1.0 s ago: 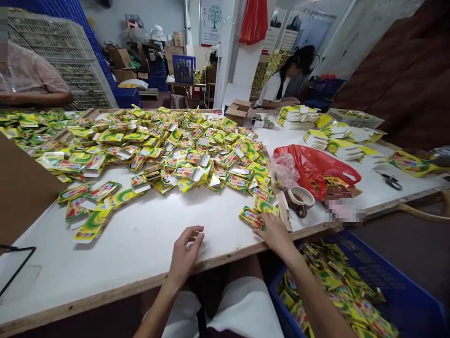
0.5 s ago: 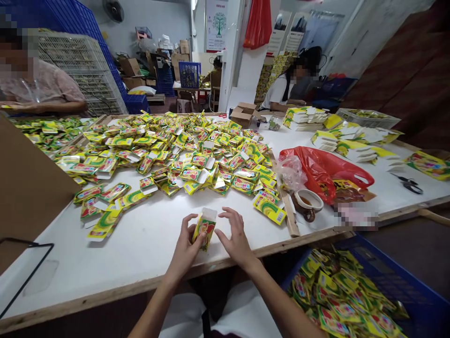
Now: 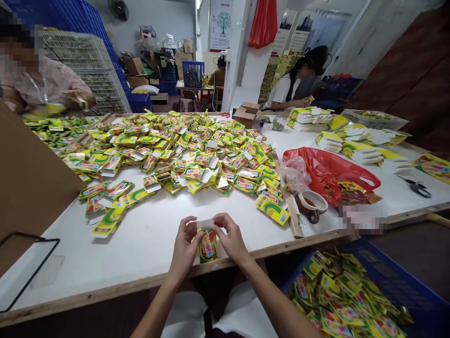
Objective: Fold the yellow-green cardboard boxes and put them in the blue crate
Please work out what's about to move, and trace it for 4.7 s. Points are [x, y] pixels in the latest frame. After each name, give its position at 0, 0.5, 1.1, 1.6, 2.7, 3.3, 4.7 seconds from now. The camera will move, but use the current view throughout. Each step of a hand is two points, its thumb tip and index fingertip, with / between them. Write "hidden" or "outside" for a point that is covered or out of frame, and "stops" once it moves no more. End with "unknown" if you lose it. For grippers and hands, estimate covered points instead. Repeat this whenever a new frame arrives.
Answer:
yellow-green cardboard box: [207, 243] [207, 245] [304, 264] hidden hidden hidden hidden
yellow-green cardboard box: [195, 185] [195, 185] [195, 185] [208, 209] [210, 246] stops
left hand: [203, 231]/[203, 223] [204, 229]/[205, 227] [201, 204]/[197, 193] [205, 218]/[200, 214] [206, 232]/[209, 230] stops
right hand: [213, 226]/[210, 223] [210, 226]/[208, 226] [293, 243]/[291, 244] [228, 228]/[229, 220] [213, 228]/[210, 229] [212, 227]/[211, 227] [213, 227]/[214, 228]

